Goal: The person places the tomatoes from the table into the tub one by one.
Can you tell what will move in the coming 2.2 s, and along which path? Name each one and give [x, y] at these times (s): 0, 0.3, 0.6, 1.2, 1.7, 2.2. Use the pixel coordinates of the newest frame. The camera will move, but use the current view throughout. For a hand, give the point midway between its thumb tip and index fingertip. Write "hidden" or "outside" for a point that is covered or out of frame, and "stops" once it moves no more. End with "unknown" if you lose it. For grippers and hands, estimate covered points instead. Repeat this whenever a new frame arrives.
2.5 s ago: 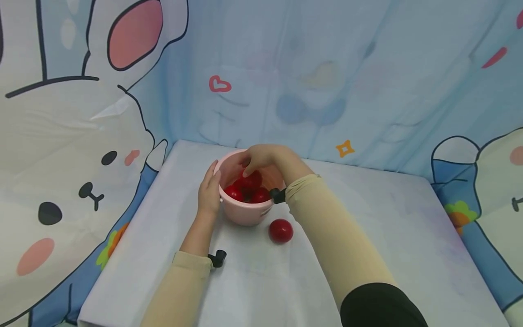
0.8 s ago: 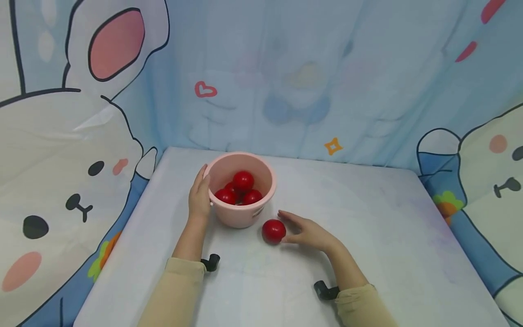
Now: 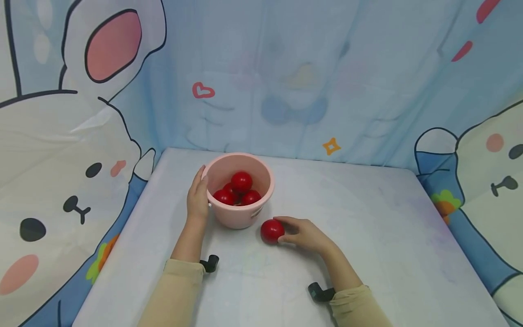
red tomato: [272, 231] [275, 226] [282, 214] [292, 191] [291, 174] [270, 163]
right hand: [289, 227] [292, 223] [299, 212] [309, 189] [308, 172] [288, 162]

